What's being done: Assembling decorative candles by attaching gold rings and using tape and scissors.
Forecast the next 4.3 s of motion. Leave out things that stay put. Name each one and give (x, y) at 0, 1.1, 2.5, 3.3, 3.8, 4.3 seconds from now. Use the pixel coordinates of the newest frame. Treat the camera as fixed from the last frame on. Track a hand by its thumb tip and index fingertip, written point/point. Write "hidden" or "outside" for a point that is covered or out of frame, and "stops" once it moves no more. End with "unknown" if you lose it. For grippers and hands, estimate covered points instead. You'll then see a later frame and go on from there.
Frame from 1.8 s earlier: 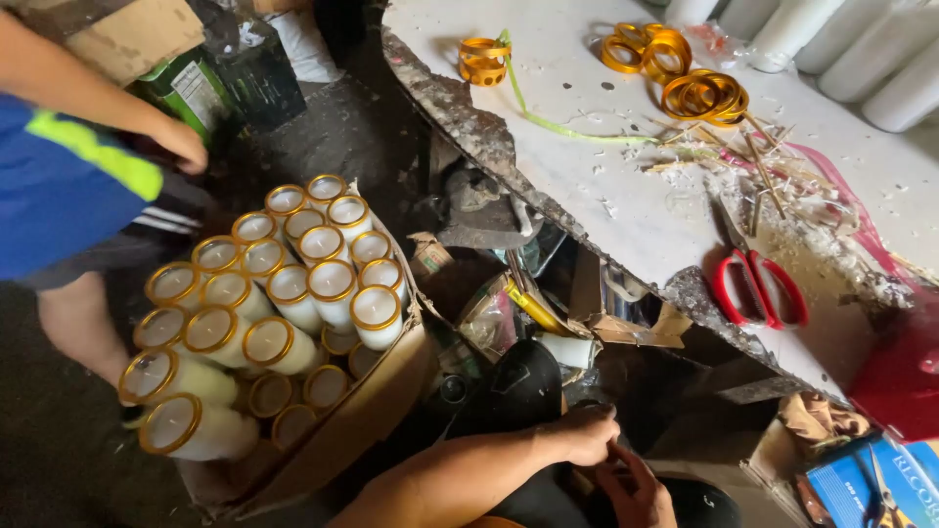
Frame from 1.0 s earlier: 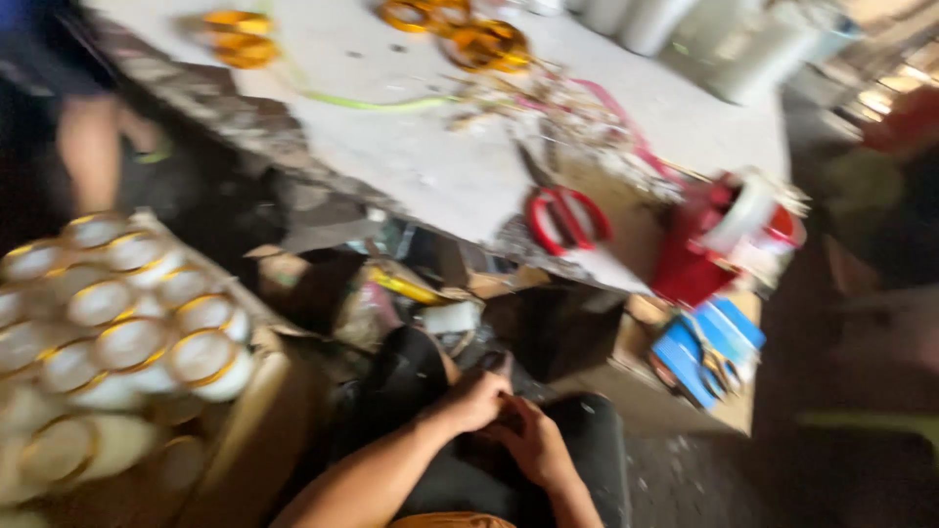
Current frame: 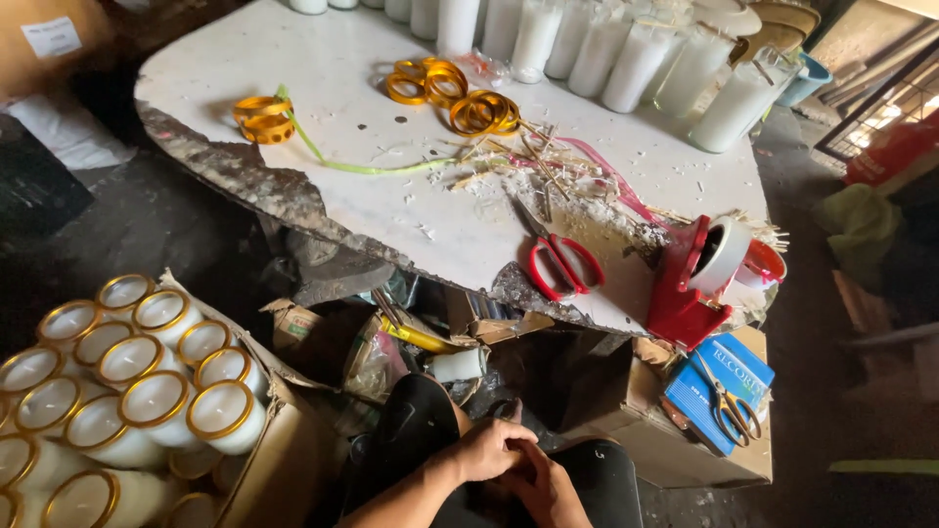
left hand: (525, 454)/(538, 445) (528, 455)/(518, 464) (511, 449)/(523, 452) (518, 448)/(527, 447) (519, 447)/(535, 397) (518, 445)/(524, 449)
right hand: (499, 479)/(505, 444) (480, 491)/(479, 476) (493, 477)/(498, 435) (496, 475)/(500, 438) stops

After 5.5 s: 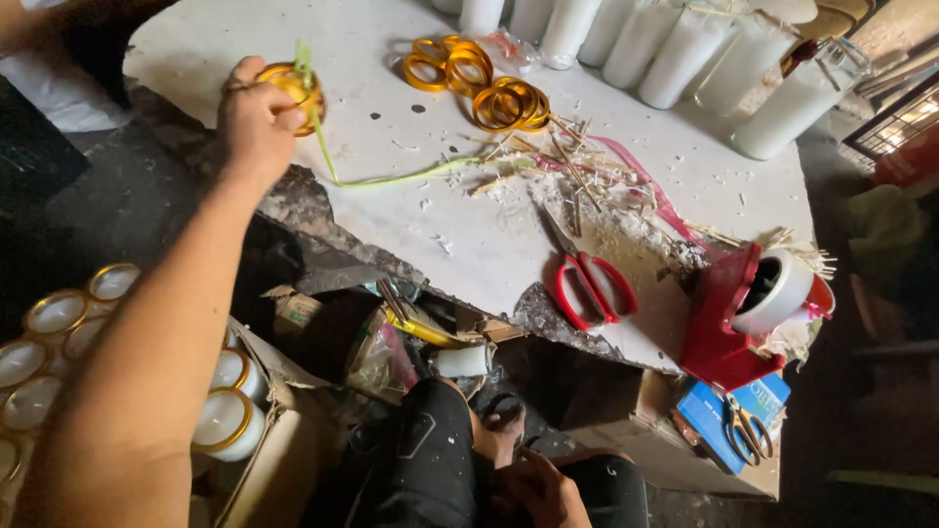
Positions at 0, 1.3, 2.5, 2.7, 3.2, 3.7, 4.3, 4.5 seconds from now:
red-handled scissors: (581, 270) (581, 270) (581, 290) (554, 281) (510, 288) (503, 272) (540, 255) (572, 256)
plain gold ring: (289, 91) (445, 162) (452, 190) (445, 189) (447, 194) (450, 204) (418, 158) (397, 140)
perforated gold cap: (295, 109) (447, 169) (468, 196) (462, 196) (464, 206) (464, 215) (430, 165) (406, 151)
green plastic string: (345, 182) (455, 219) (467, 211) (456, 205) (451, 222) (452, 233) (435, 192) (431, 183)
left hand: (297, 115)/(299, 111) (449, 202)/(442, 202) (431, 196)/(450, 187) (432, 181)/(451, 177) (443, 180)/(454, 181) (443, 187)/(459, 194) (416, 171)/(424, 156) (398, 157)/(396, 137)
right hand: (517, 485)/(522, 447) (566, 422)/(575, 394) (571, 290)/(539, 264) (550, 260)/(519, 251) (528, 252)/(473, 305) (521, 238)/(471, 276) (518, 252)/(526, 224) (558, 269)/(580, 229)

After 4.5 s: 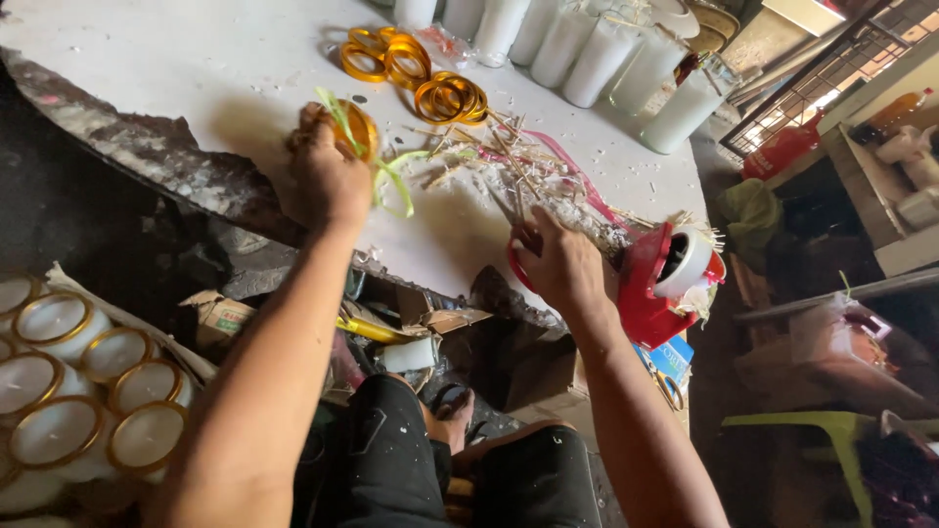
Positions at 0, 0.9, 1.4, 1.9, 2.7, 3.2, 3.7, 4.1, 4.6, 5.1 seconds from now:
red-handled scissors: (522, 238) (540, 246) (539, 252) (538, 258) (538, 258) (538, 258) (538, 258) (538, 258) (590, 253) (650, 245)
plain gold ring: (348, 126) (326, 57) (499, 224) (538, 217) (582, 278) (590, 241) (567, 263) (586, 217) (576, 214) (576, 214)
perforated gold cap: (357, 138) (339, 131) stops
green plastic string: (384, 170) (322, 169) (391, 183) (297, 155) stops
left hand: (350, 143)/(347, 123) (324, 79)/(315, 37) (489, 214)/(501, 208) (508, 265)/(503, 213) (552, 107)/(558, 75) unknown
right hand: (514, 248)/(530, 211) (544, 266)/(557, 238) (535, 224)/(527, 215) (566, 231)/(556, 235) (571, 270)/(584, 233) (585, 251)/(569, 242) (576, 254)/(570, 251) (562, 262)/(587, 243) (596, 268)/(585, 232) (644, 268)/(632, 224)

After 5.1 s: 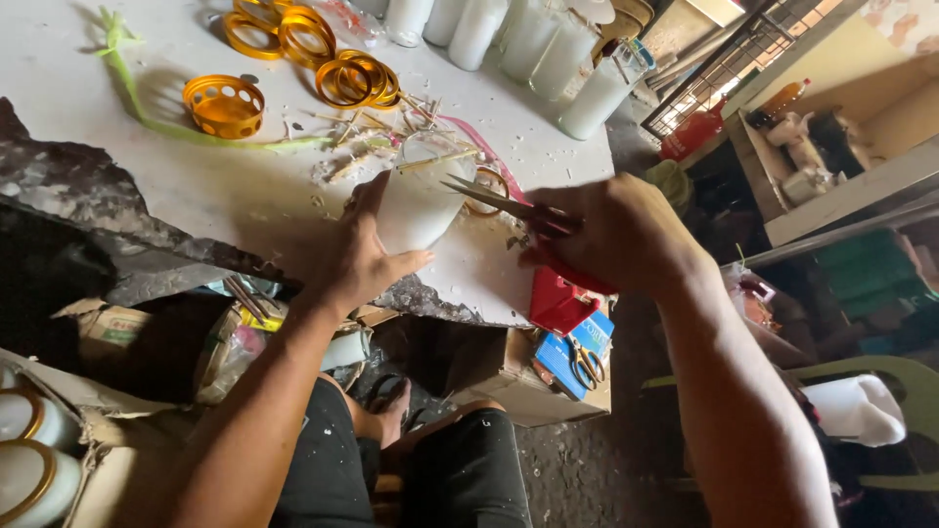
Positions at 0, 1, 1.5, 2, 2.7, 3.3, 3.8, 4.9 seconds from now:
red-handled scissors: (540, 219) (514, 226) (478, 275) stops
plain gold ring: (486, 191) (486, 191) (487, 184) (492, 198) (389, 303) (449, 225) (494, 216) (433, 195)
white candle in glass jar: (424, 195) (416, 188) (418, 199) (419, 212) (330, 288) (319, 294) (310, 290) (415, 241)
left hand: (431, 252)/(391, 168) (423, 245)/(386, 170) (426, 256)/(382, 159) (428, 220)/(438, 105) (309, 313)/(256, 292) (272, 295)/(261, 307) (290, 300)/(237, 275) (450, 237)/(403, 147)
right hand: (536, 241)/(525, 199) (499, 224)/(501, 215) (488, 225)/(486, 213) (485, 217)/(481, 216) (408, 321)/(402, 319) (415, 275)/(407, 259) (464, 243)/(463, 231) (435, 225)/(431, 216)

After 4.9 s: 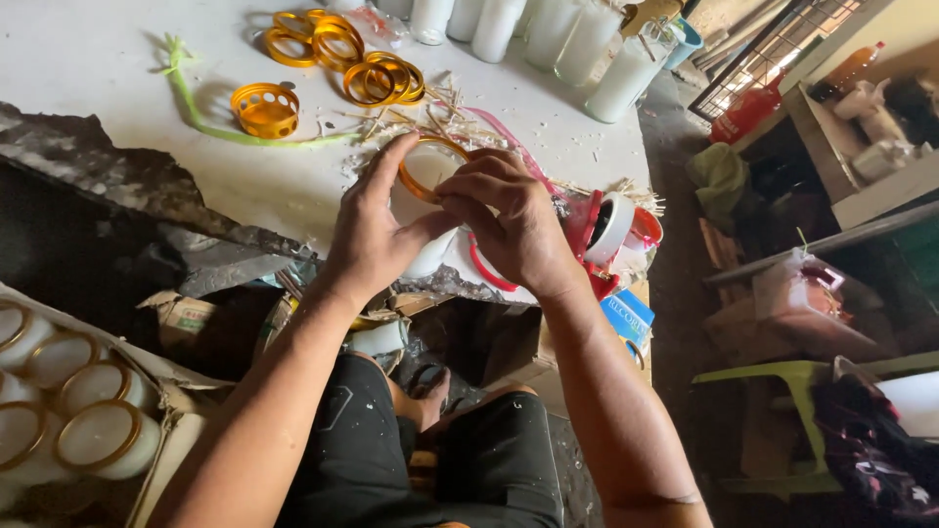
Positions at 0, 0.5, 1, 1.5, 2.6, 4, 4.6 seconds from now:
plain gold ring: (436, 170) (442, 175) (449, 176) (452, 178) (458, 183) (443, 174) (443, 174)
white candle in glass jar: (425, 217) (431, 220) (436, 223) (439, 222) (446, 224) (435, 216) (435, 216)
left hand: (460, 214)/(413, 131) (456, 222)/(420, 135) (453, 209)/(427, 129) (463, 230)/(421, 138) (488, 232)/(423, 126) (581, 334)/(599, 341) (596, 293)/(598, 305)
right hand: (441, 200)/(438, 192) (462, 197)/(476, 155) (478, 208)/(492, 160) (454, 209)/(457, 191) (496, 214)/(512, 172) (618, 274)/(651, 248) (552, 444)/(578, 440)

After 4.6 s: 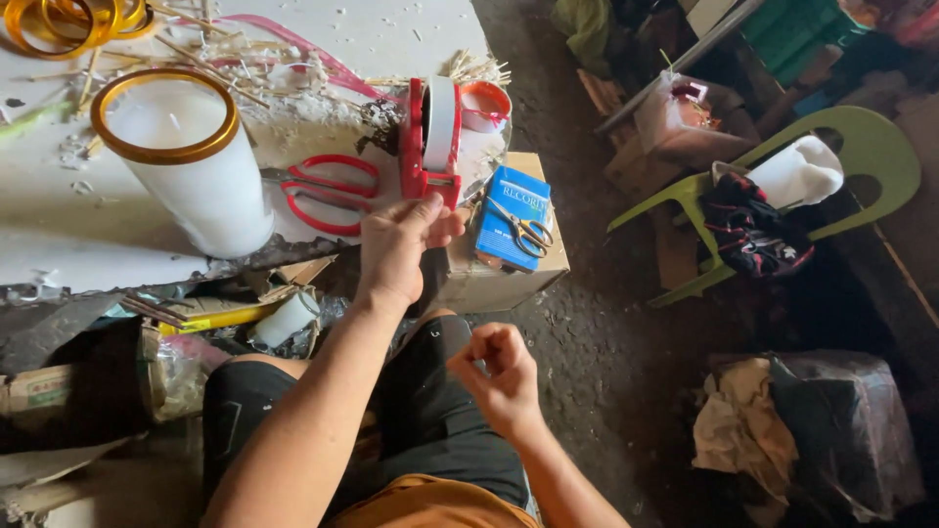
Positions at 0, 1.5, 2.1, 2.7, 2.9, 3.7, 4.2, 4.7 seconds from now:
plain gold ring: (166, 116) (192, 107) (199, 107) (191, 133) (189, 134) (173, 158) (168, 131) (181, 118)
white candle in glass jar: (194, 173) (213, 161) (215, 162) (211, 188) (206, 190) (193, 209) (186, 187) (194, 172)
left hand: (438, 194)/(447, 207) (245, 125)/(72, 50) (244, 123)/(114, 51) (215, 182)/(153, 65) (203, 199)/(86, 41) (213, 225)/(157, 86) (134, 220)/(42, 75) (230, 172)/(109, 82)
right hand: (453, 362)/(476, 349) (373, 176)/(368, 147) (373, 180)/(370, 155) (237, 94)/(215, 77) (235, 120)/(202, 103) (219, 133)/(248, 124) (224, 129)/(220, 100) (187, 124)/(179, 60)

